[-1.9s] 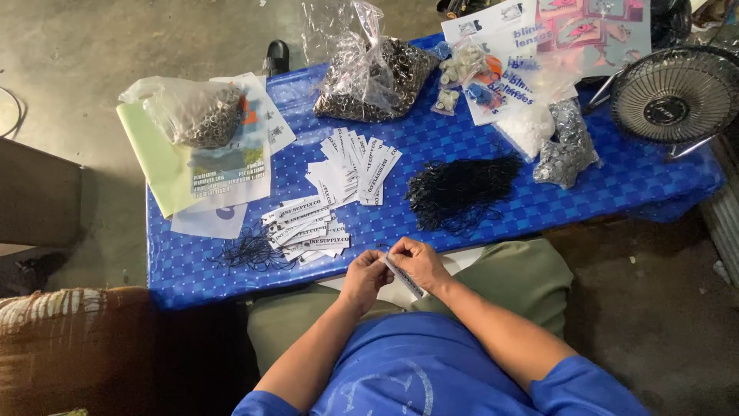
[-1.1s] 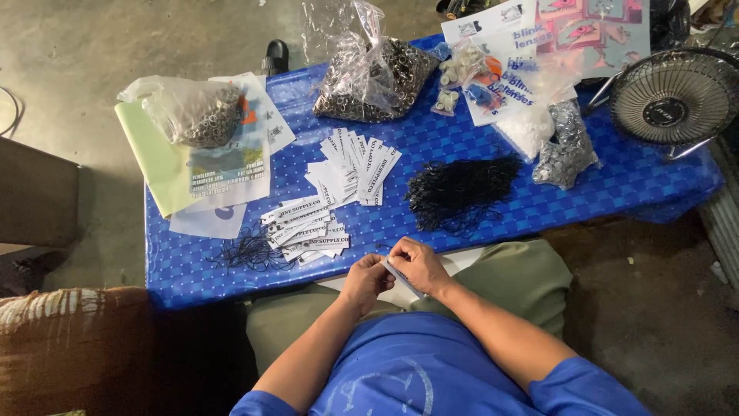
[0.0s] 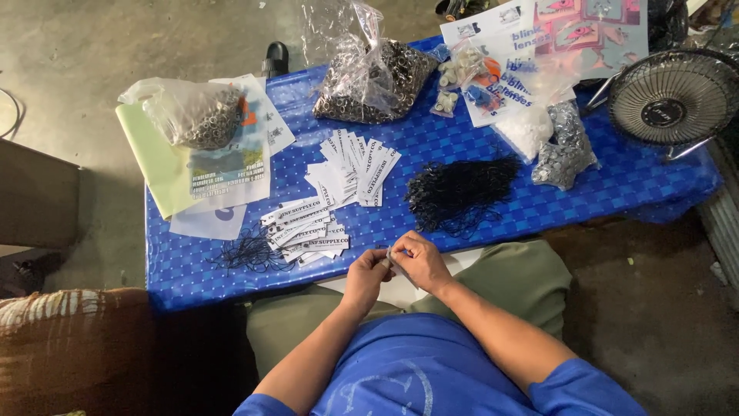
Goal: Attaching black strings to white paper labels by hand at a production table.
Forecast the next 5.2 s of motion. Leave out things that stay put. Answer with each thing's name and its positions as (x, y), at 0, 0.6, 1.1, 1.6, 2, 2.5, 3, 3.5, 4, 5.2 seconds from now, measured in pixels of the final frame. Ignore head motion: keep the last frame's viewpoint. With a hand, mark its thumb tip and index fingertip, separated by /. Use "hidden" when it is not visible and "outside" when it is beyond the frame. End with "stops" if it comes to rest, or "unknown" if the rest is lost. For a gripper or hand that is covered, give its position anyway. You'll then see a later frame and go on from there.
white printed paper label: (391, 262) (395, 274) (400, 279) (384, 264) (402, 260) (407, 250) (415, 265) (394, 266) (363, 230) (265, 224)
thin black string: hidden hidden hidden (376, 263) (376, 257) (362, 248) (367, 250) (376, 279) (339, 246) (249, 245)
left hand: (387, 262)/(390, 255) (381, 262)/(385, 261) (383, 263)/(386, 265) (375, 262)/(380, 263) (363, 254)/(367, 256) (313, 247)/(316, 250) (328, 244)/(327, 247) (384, 272)/(387, 270) (354, 238)/(359, 233) (248, 238)/(255, 226)
right hand: (392, 254)/(394, 256) (389, 258)/(390, 261) (388, 264)/(390, 264) (379, 271)/(381, 265) (394, 253)/(394, 242) (398, 257)/(396, 237) (400, 253)/(403, 240) (401, 246)/(404, 243) (408, 244)/(407, 239) (417, 241)/(416, 237)

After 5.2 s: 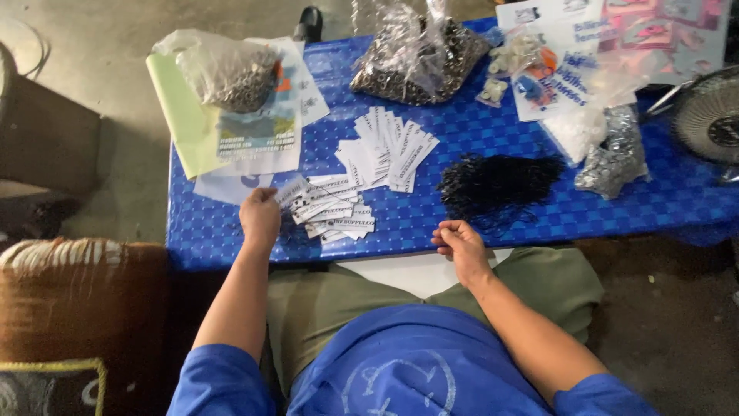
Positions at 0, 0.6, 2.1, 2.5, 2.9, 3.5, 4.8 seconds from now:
white printed paper label: (288, 193) (238, 210) (302, 202) stops
thin black string: (271, 213) (256, 228) hidden hidden hidden hidden hidden
left hand: (271, 205)/(279, 194) (245, 228)/(221, 219) (397, 249)/(401, 230) (397, 251)/(400, 232) (396, 252)/(400, 232) (391, 256)/(398, 234) (399, 241)/(394, 240)
right hand: (443, 230)/(442, 227) (444, 230)/(441, 226) (424, 242)/(419, 226) (425, 241)/(422, 231) (430, 241)/(439, 212) (430, 242)/(429, 218) (423, 245)/(417, 230)

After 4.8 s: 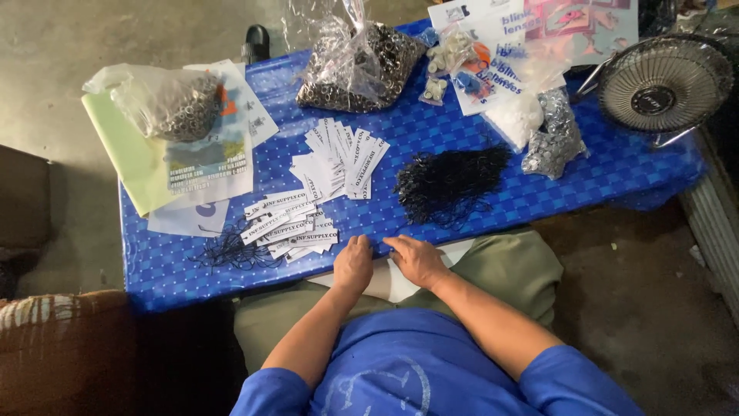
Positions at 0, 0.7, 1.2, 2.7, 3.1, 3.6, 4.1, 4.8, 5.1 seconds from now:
white printed paper label: hidden hidden hidden hidden hidden (363, 152) (349, 161) (387, 248) (380, 264)
thin black string: (380, 243) (382, 255) (373, 238) (381, 231) (380, 229) (395, 220) (394, 221) (396, 230) (384, 240)
left hand: (368, 252)/(363, 252) (369, 277)/(362, 277) (344, 262)/(338, 266) (382, 232)/(380, 236) (378, 227)/(375, 239) (365, 185)/(350, 182) (349, 179)/(343, 189) (381, 273)/(379, 248) (382, 264)/(379, 253)
right hand: (391, 254)/(382, 240) (407, 228)/(396, 229) (408, 227)/(402, 222) (388, 243)/(379, 208) (386, 235)/(383, 235) (392, 224)/(391, 232) (392, 223)/(392, 233) (397, 228)/(396, 235) (386, 242)/(387, 248)

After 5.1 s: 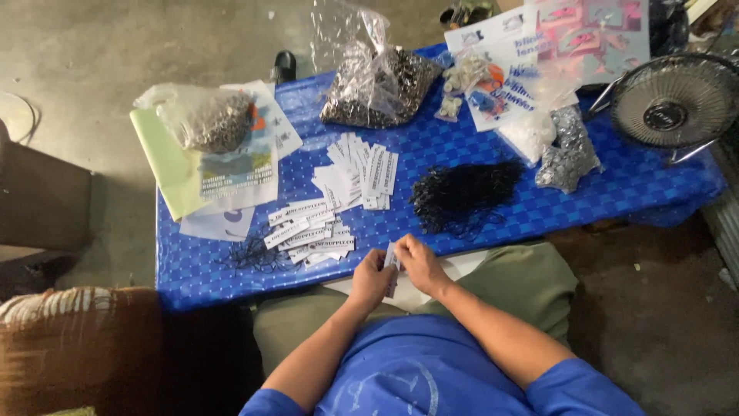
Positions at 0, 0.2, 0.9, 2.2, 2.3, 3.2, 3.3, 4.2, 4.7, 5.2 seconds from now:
white printed paper label: (391, 269) (387, 272) (400, 279) (395, 285) (392, 282) (396, 249) (399, 250) (401, 252) (387, 266) (385, 268)
thin black string: (395, 246) (391, 246) (390, 255) (379, 261) (379, 262) (377, 253) (372, 248) (360, 254) (356, 264) (371, 268)
left hand: (393, 269)/(390, 259) (389, 268)/(386, 254) (390, 269)/(394, 254) (380, 262)/(385, 267) (378, 261)/(384, 266) (358, 250)/(361, 252) (346, 246)/(349, 249) (341, 261)/(331, 256) (338, 248)/(339, 257) (380, 276)/(375, 277)
right hand: (397, 248)/(398, 254) (393, 251)/(395, 256) (397, 251)/(400, 255) (386, 262)/(388, 264) (383, 262)/(385, 265) (390, 252)/(390, 241) (390, 254)/(392, 238) (391, 261)/(391, 237) (378, 278)/(374, 256) (380, 271)/(372, 254)

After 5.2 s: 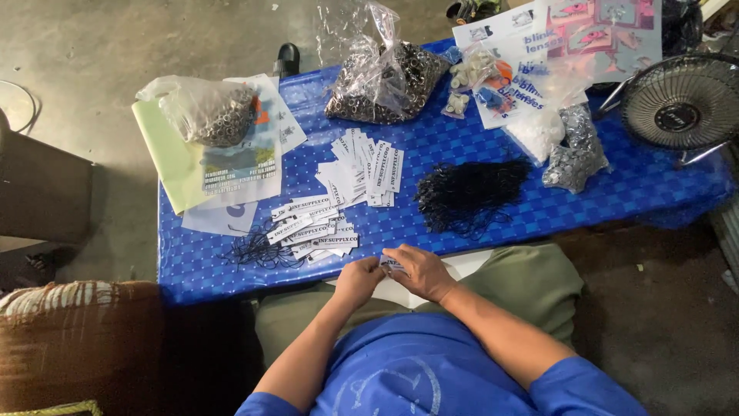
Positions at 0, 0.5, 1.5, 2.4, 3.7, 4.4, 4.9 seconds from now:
white printed paper label: (391, 266) (301, 217) (292, 228) stops
thin black string: (376, 266) (260, 239) hidden hidden hidden hidden hidden
thin black string: hidden hidden hidden (433, 225) (406, 237) (392, 243) (406, 242)
left hand: (386, 273)/(381, 274) (299, 237)/(294, 240) (264, 223)/(233, 211) (395, 273)/(400, 257) (405, 240)/(407, 231) (380, 226)/(377, 217) (406, 251)/(401, 254)
right hand: (387, 269)/(379, 252) (404, 251)/(404, 234) (425, 242)/(426, 227) (429, 237)/(435, 239) (411, 246)/(404, 234) (405, 258)/(403, 250) (408, 244)/(406, 249)

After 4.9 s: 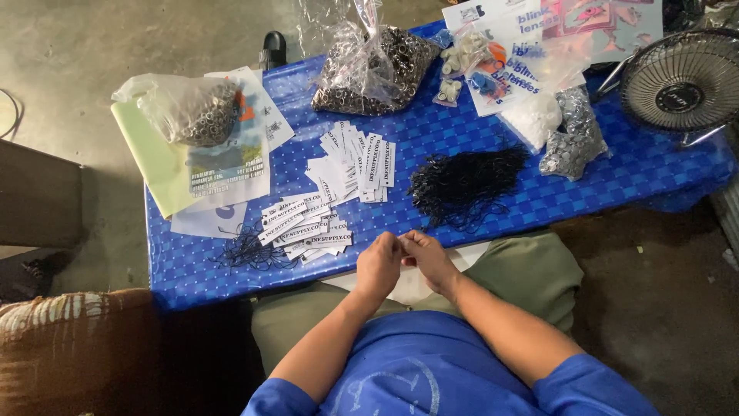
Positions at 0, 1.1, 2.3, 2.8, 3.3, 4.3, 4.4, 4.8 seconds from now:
white printed paper label: hidden hidden (373, 162) (373, 162) (373, 162) (380, 165) (379, 164) (393, 172)
left hand: (398, 248)/(394, 251) (393, 251)/(392, 245) (398, 225)/(395, 234) (384, 216)/(380, 214) (383, 193)/(373, 179) (393, 187)/(382, 181) (394, 187)/(381, 181) (392, 188)/(382, 192)
right hand: (400, 240)/(398, 245) (423, 216)/(419, 214) (402, 232)/(403, 227) (400, 236)/(399, 237) stops

